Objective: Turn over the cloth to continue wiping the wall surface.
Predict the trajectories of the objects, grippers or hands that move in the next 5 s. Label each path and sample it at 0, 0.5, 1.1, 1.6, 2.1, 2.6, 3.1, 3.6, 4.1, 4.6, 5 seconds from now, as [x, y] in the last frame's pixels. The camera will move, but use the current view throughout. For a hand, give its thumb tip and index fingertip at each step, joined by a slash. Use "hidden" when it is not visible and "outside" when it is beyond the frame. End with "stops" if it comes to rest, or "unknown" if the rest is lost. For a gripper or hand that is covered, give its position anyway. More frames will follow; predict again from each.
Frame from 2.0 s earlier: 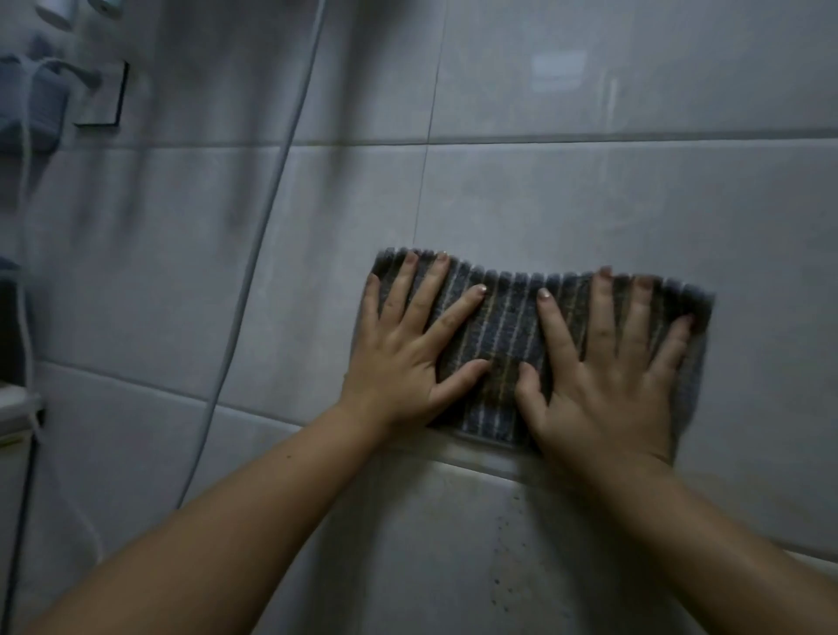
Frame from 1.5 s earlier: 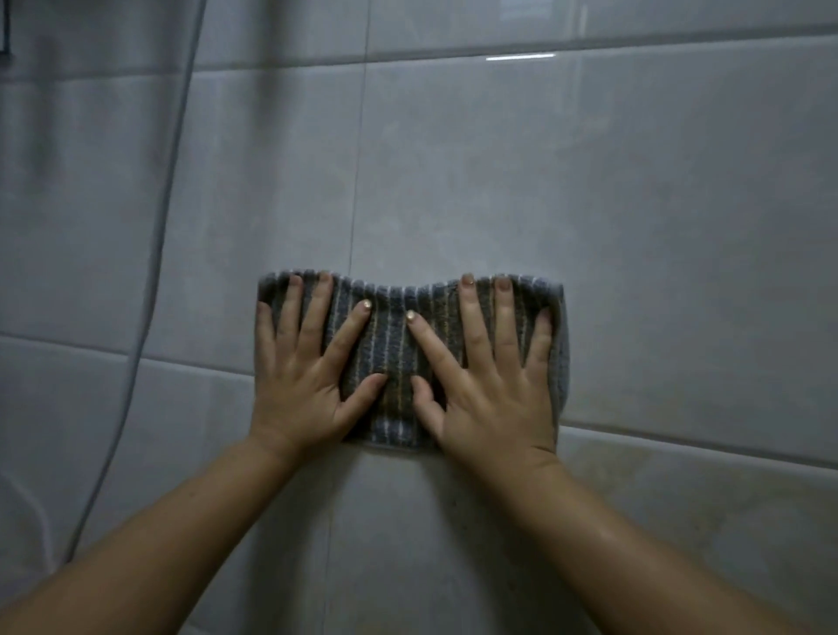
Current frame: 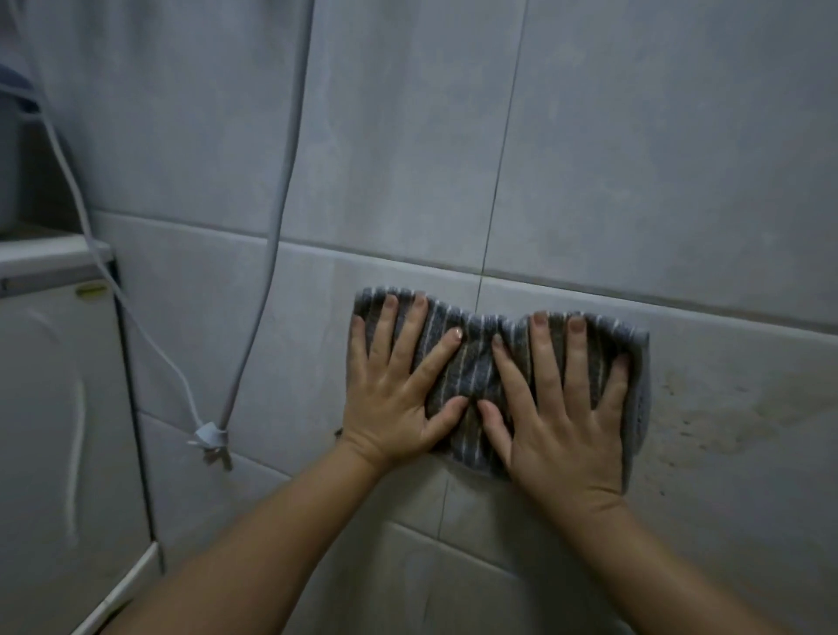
gray striped cloth: [482, 382] [492, 328] [461, 487] [602, 471] [761, 483] outside outside outside outside outside [636, 528]
left hand: [465, 384]/[455, 319] [467, 331]/[450, 267] [453, 488]/[444, 431] [586, 457]/[571, 389] [742, 462]/[742, 380] outside outside outside outside outside [609, 515]/[595, 447]
right hand: [492, 394]/[509, 332] [500, 346]/[520, 281] [472, 508]/[476, 462] [611, 479]/[624, 419] [770, 487]/[790, 417] outside outside outside outside outside [644, 553]/[677, 502]

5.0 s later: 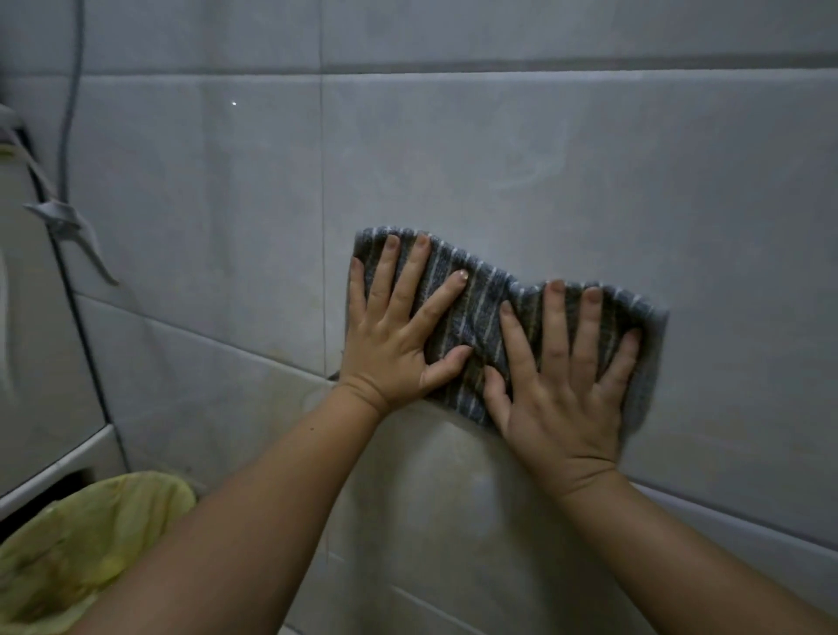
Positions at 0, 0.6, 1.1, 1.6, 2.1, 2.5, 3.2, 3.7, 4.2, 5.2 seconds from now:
gray striped cloth: [487, 335] [452, 367] [658, 415] outside outside outside outside outside hidden hidden
left hand: [467, 329]/[454, 262] [444, 354]/[420, 293] [645, 407]/[641, 331] outside outside outside outside unknown
right hand: [497, 361]/[516, 298] [473, 388]/[476, 337] [692, 442]/[698, 386] outside outside outside outside unknown

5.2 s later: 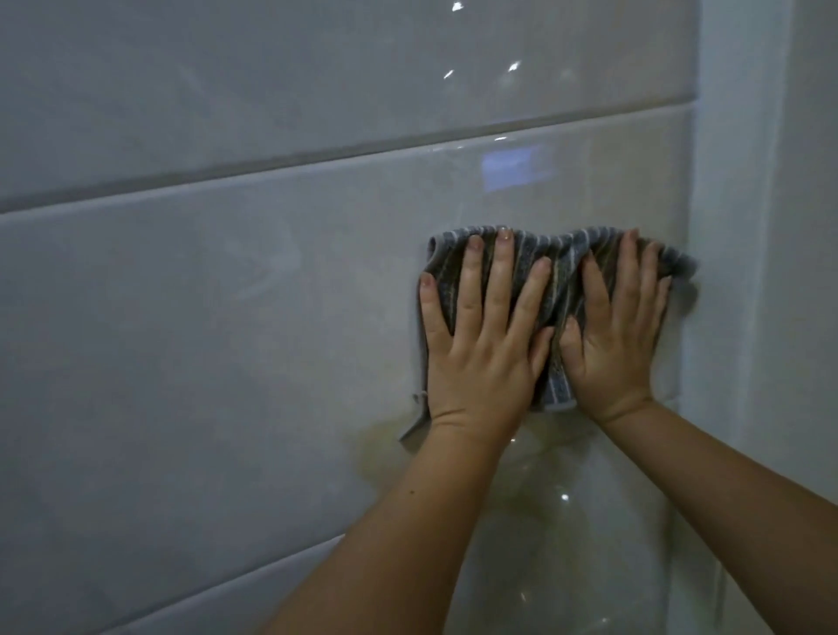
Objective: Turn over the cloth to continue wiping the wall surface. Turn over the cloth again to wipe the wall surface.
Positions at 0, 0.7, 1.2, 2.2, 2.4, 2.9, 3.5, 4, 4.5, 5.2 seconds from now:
gray striped cloth: [555, 314] [225, 445] [225, 531] [597, 406] [578, 431] [394, 544] outside outside outside outside
left hand: [541, 321]/[531, 259] [200, 463]/[146, 397] [225, 538]/[168, 485] [578, 419]/[578, 369] [555, 443]/[563, 391] [373, 571]/[379, 498] outside outside outside outside
right hand: [564, 308]/[586, 249] [259, 439]/[248, 370] [277, 504]/[239, 457] [608, 384]/[626, 337] [593, 413]/[619, 367] [420, 543]/[420, 473] outside outside outside outside

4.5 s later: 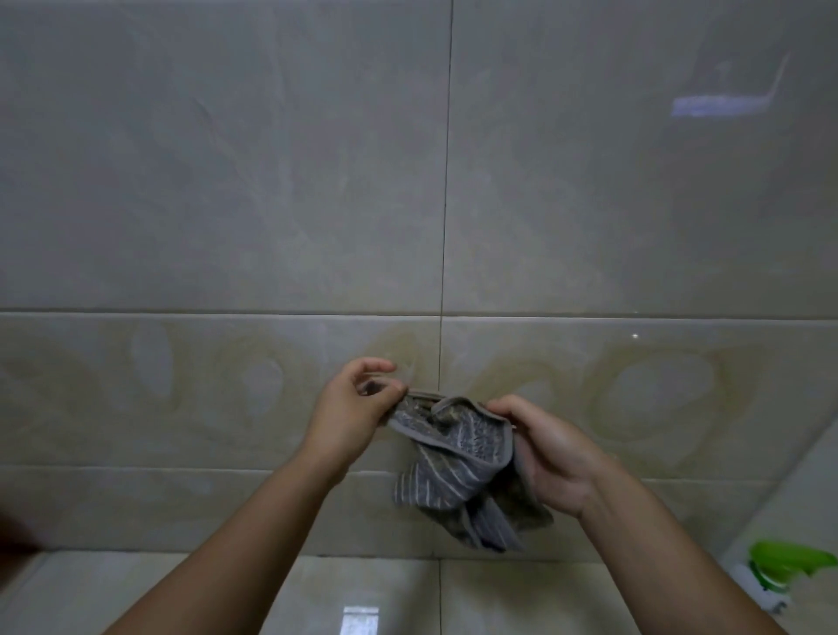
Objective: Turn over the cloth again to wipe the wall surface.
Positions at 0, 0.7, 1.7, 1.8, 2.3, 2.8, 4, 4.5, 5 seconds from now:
gray striped cloth: [465, 465] [488, 474] [500, 510] [514, 524] [545, 549] [608, 436] [596, 243] [593, 194] [595, 154]
left hand: [405, 389]/[393, 370] [440, 424]/[445, 410] [462, 395]/[479, 385] [474, 407]/[493, 392] [548, 424]/[528, 412] [558, 444]/[571, 492] [504, 169]/[488, 168] [529, 180]/[515, 144] [547, 131]/[544, 111]
right hand: [479, 413]/[458, 426] [527, 376]/[495, 378] [552, 448]/[523, 468] [534, 466]/[528, 423] [555, 419]/[534, 429] [701, 362]/[638, 365] [739, 181]/[745, 181] [632, 195]/[668, 165] [655, 121]/[698, 107]

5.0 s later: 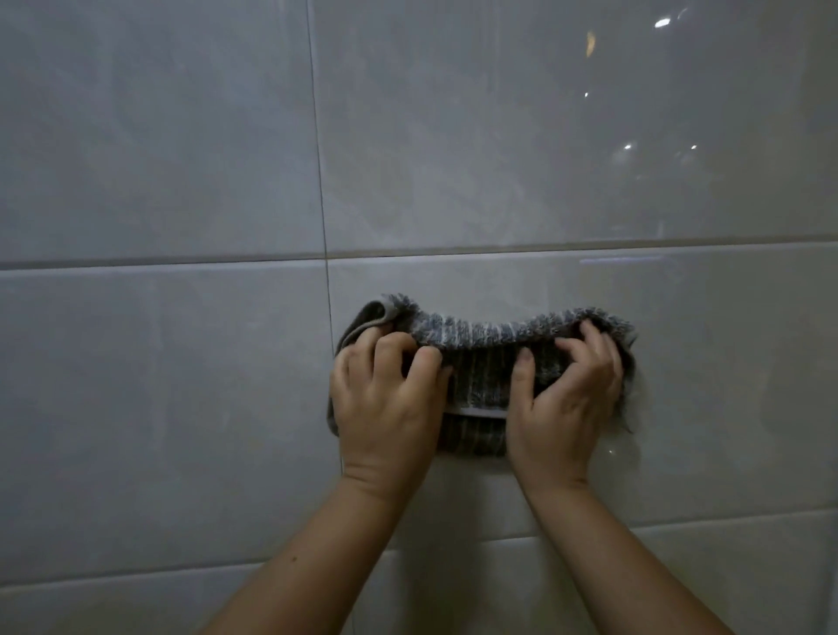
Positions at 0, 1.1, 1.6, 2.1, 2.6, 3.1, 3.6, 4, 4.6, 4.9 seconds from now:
gray striped cloth: [479, 380] [423, 326] [530, 341] [622, 353] [751, 395] [739, 526] [723, 570] [712, 552] [692, 586] [686, 552]
left hand: [430, 361]/[425, 345] [408, 322]/[383, 265] [526, 338]/[506, 281] [612, 369]/[607, 308] [743, 414]/[740, 353] [726, 544]/[725, 489] [681, 573]/[709, 526] [671, 596]/[698, 543] [640, 620]/[663, 563] [640, 605]/[669, 554]
right hand: [528, 349]/[562, 336] [436, 321]/[461, 263] [547, 341]/[566, 286] [635, 346]/[668, 289] [768, 387]/[807, 346] [764, 509]/[795, 476] [769, 537]/[809, 508] [768, 531]/[812, 511] [745, 552]/[796, 534] [752, 522]/[794, 507]

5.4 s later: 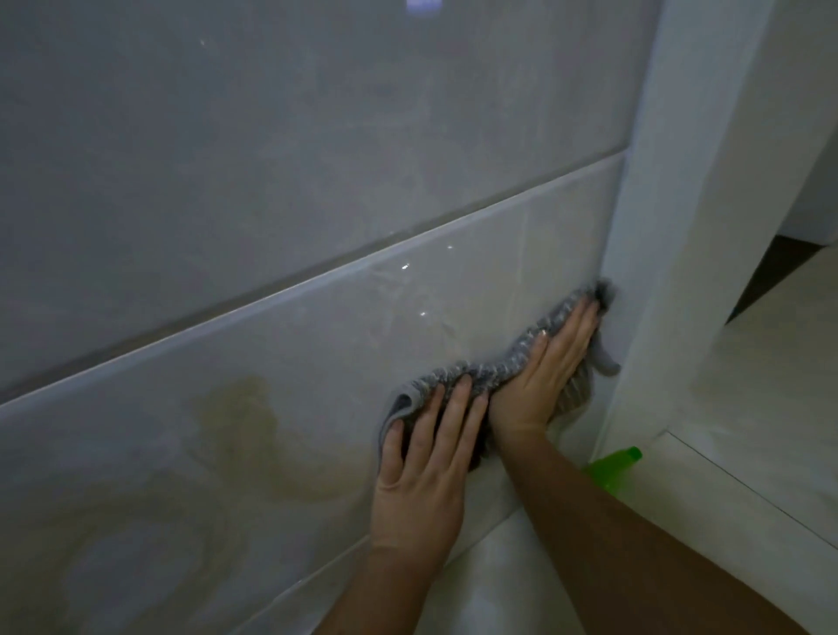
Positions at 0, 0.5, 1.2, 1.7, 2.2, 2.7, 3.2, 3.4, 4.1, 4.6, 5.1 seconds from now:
gray striped cloth: [491, 390] [441, 448] [309, 498] [186, 530] outside outside [156, 634] [183, 616] [84, 629] outside [275, 554]
left hand: [443, 464]/[471, 399] [375, 523]/[407, 450] [256, 558]/[258, 498] [172, 563]/[92, 518] outside outside outside outside/[86, 630] outside outside [268, 591]/[208, 571]
right hand: [547, 342]/[583, 315] [500, 399]/[540, 382] [390, 423]/[439, 384] [260, 435]/[322, 364] [53, 460]/[160, 371] outside/[119, 355] [225, 563]/[275, 504] [238, 556]/[290, 497] [165, 546]/[235, 471] [79, 504]/[169, 419] [324, 501]/[368, 448]

